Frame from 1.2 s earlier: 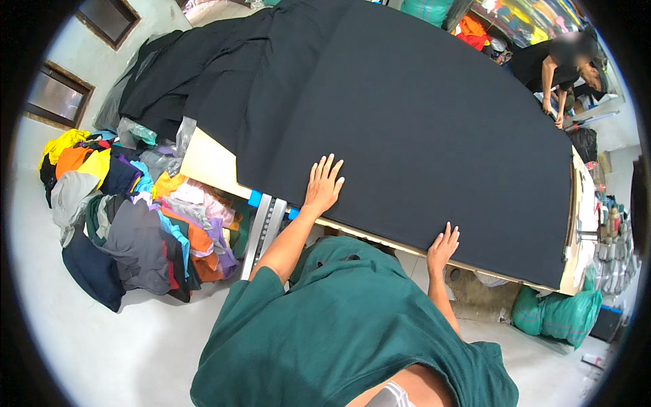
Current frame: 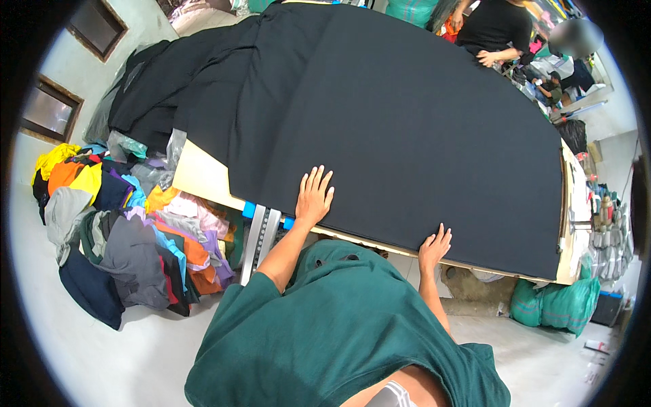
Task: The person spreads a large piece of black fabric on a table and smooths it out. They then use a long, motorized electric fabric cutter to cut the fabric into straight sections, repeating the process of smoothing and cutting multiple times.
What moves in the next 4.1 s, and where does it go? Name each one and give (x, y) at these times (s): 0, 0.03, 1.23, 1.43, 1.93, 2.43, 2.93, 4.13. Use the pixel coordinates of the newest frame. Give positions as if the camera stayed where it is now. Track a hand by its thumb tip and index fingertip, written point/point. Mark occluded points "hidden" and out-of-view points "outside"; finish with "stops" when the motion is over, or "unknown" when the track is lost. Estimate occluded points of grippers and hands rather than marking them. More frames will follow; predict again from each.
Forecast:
electric fabric cutter with blue handle: hidden hidden outside outside (270, 135) (259, 193) (335, 7) hidden
long metal cutter guide rail: (260, 240) (260, 240) (260, 240) (260, 240) (260, 240) (260, 240) (260, 240) (278, 146)
right hand: (434, 235)/(443, 224) (434, 236)/(443, 224) (431, 236)/(443, 225) (432, 236)/(443, 225) (433, 237)/(444, 225) (433, 238)/(445, 227) (434, 239)/(445, 227) (289, 217)/(284, 209)

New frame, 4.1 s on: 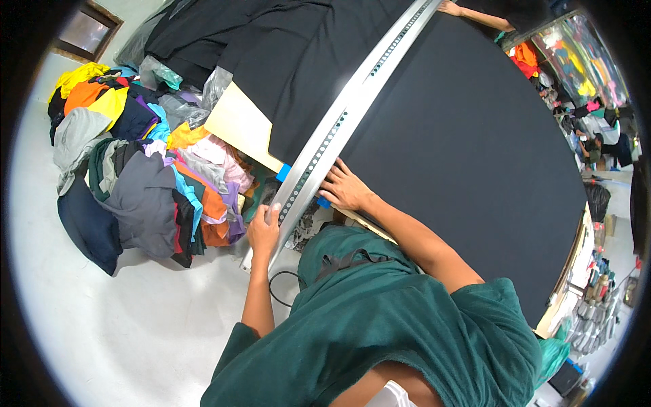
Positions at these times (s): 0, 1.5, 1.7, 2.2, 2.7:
large black fabric: (280, 56) (525, 155) (552, 194) (573, 283) (573, 291)
long metal cutter guide rail: (341, 120) (327, 187) stops
left hand: (274, 207)/(269, 212) (517, 214)/(515, 217) (542, 242)/(539, 245) (549, 331)/(547, 331) (553, 321)/(551, 319)
right hand: (325, 194)/(320, 183) (507, 337)/(510, 333) (516, 331)/(519, 327) (528, 322)/(530, 319) (546, 294)/(554, 293)

